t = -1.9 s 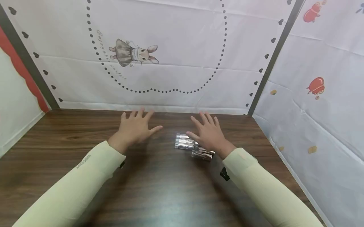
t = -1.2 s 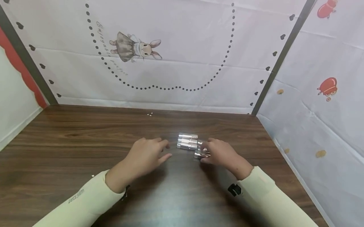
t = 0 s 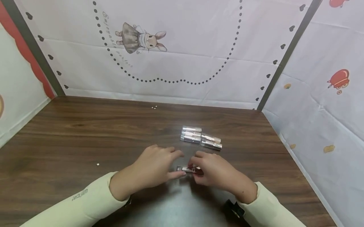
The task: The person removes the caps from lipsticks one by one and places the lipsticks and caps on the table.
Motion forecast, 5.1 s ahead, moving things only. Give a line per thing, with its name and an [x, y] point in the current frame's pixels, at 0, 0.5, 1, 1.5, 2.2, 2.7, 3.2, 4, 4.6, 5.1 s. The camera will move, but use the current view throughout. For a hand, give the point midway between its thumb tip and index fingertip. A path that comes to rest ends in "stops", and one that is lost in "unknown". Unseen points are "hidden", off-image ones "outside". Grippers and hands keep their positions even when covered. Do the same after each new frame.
clear lipstick cap: [182, 168] [180, 167] [180, 166] [179, 167] [178, 169] [178, 171] [178, 173] [179, 173] [179, 173] [177, 176]
left hand: [177, 165] [173, 169] [173, 168] [174, 168] [173, 170] [173, 173] [173, 175] [173, 174] [174, 175] [169, 178]
right hand: [186, 171] [182, 171] [183, 170] [180, 171] [180, 173] [179, 175] [179, 177] [180, 176] [181, 176] [185, 178]

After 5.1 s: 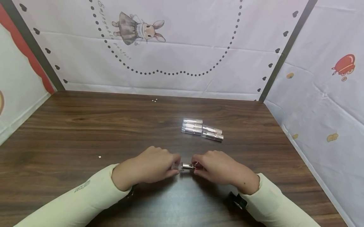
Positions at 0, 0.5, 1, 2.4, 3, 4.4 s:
rose-gold lipstick: [214, 136] [214, 136] [214, 136] [214, 136] [213, 137] [212, 148]
clear lipstick cap: [206, 134] [206, 134] [206, 134] [206, 134] [206, 135] [205, 145]
right hand: [187, 169] [188, 168] [186, 169] [185, 170] [205, 140] [204, 148]

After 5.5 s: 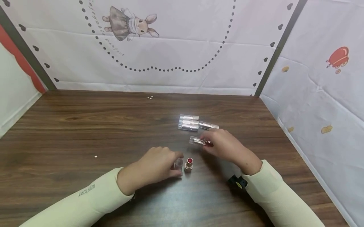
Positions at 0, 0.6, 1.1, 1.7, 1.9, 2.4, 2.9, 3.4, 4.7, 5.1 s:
rose-gold lipstick: [202, 142] [197, 141] [194, 144] stops
clear lipstick cap: [195, 140] [188, 139] [184, 143] [182, 143] [182, 143] [182, 144] [181, 145] [181, 144] [179, 142] [177, 144]
left hand: [174, 166] [175, 147] [180, 144] [179, 143] [180, 144] [179, 145] [179, 146] [178, 145] [175, 143] [174, 145]
right hand: [195, 144] [190, 144] [186, 146] [185, 146] [184, 146] [183, 147] [183, 148] [183, 147] [186, 147] [187, 147]

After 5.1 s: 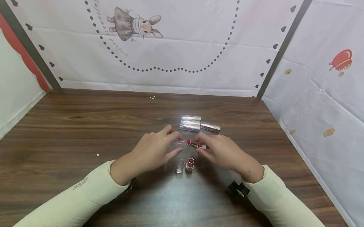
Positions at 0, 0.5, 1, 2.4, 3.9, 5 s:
rose-gold lipstick: [196, 144] [195, 146] [192, 152] stops
clear lipstick cap: [179, 144] [176, 145] [177, 150] [180, 154] stops
rose-gold lipstick: [212, 127] [212, 127] [212, 127] [212, 127] [209, 127] [202, 129]
clear lipstick cap: [205, 125] [205, 125] [205, 125] [205, 125] [203, 125] [194, 126]
left hand: [175, 145] [174, 148] [172, 154] [172, 155] [171, 157] [167, 150]
right hand: [188, 147] [188, 150] [187, 156] [185, 158] [202, 129] [192, 131]

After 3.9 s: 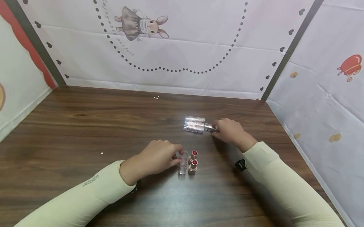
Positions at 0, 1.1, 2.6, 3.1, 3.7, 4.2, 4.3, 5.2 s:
rose-gold lipstick: [213, 129] [206, 131] [196, 143] [197, 144] [198, 143] [201, 142] [202, 140] [198, 143]
clear lipstick cap: [207, 127] [198, 128] [186, 142] [187, 143] [184, 141] [186, 139] [185, 138] [181, 137]
left hand: [174, 158] [170, 150] [184, 142] [184, 143] [183, 142] [180, 140] [178, 139] [177, 141]
right hand: [206, 131] [196, 133] [187, 146] [189, 147] [191, 146] [192, 144] [192, 144] [190, 148]

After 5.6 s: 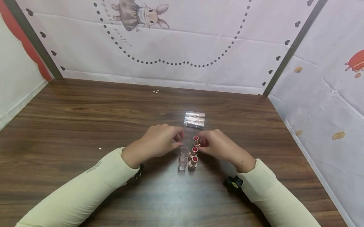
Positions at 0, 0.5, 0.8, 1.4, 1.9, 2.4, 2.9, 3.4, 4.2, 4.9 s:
left hand: [176, 142] [175, 145] [175, 146] [175, 146] [175, 147] [175, 147] [175, 148] [174, 148] [173, 147] [173, 132]
right hand: [190, 147] [189, 148] [188, 148] [188, 148] [187, 149] [191, 131] [191, 126] [191, 126] [193, 130] [194, 130]

